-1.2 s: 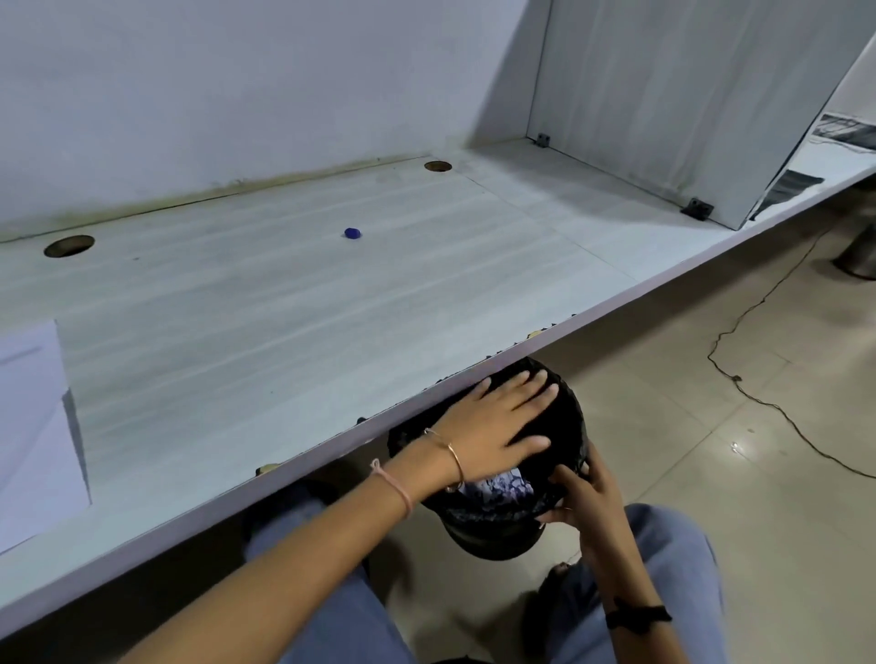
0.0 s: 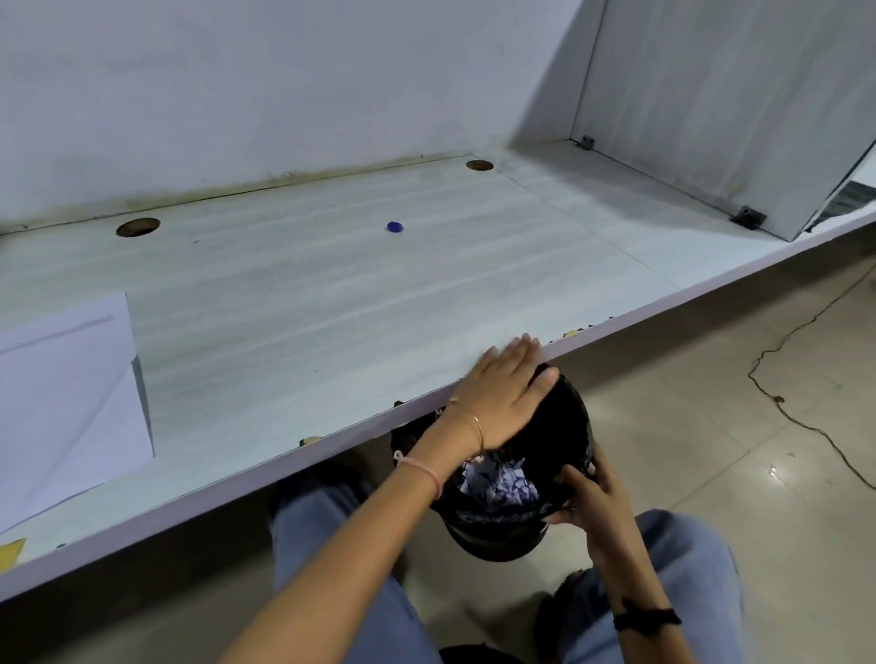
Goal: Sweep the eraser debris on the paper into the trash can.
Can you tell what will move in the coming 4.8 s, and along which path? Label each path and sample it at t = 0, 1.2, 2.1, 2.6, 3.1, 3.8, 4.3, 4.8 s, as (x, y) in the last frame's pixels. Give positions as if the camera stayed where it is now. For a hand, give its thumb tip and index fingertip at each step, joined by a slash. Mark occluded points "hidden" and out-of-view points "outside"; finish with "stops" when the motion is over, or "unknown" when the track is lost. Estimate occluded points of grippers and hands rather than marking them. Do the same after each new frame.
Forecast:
black trash can with liner: (495, 465) (468, 470) (482, 462) (500, 458) (524, 446) (548, 446) (580, 445) (615, 457)
left hand: (547, 373)/(531, 335) (471, 375)/(474, 327) (425, 325)/(404, 296) (357, 287)/(336, 270) (459, 335)/(462, 308) (562, 305)/(569, 280) (648, 390)/(652, 382) (614, 417)/(619, 426)
right hand: (557, 471)/(559, 432) (525, 470)/(522, 432) (543, 469)/(543, 427) (561, 468)/(562, 432) (582, 464)/(585, 426) (613, 475)/(620, 434) (642, 477)/(656, 451) (649, 492)/(670, 479)

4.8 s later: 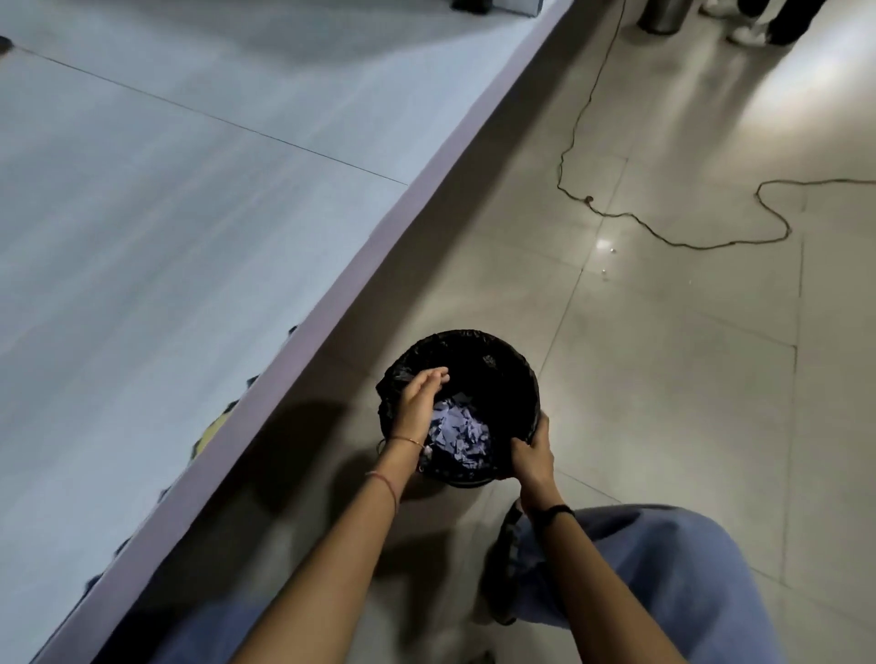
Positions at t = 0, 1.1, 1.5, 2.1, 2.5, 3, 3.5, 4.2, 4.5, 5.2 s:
black trash can with liner: (461, 408) (480, 391) (480, 391) (480, 391) (480, 391) (480, 391) hidden hidden hidden hidden
left hand: (434, 376)/(447, 376) (487, 324)/(503, 333) (526, 334)/(513, 334) (424, 223)/(436, 218) outside unknown
right hand: (509, 437)/(524, 401) (498, 335)/(488, 323) (552, 325)/(526, 327) (442, 210)/(432, 210) outside unknown

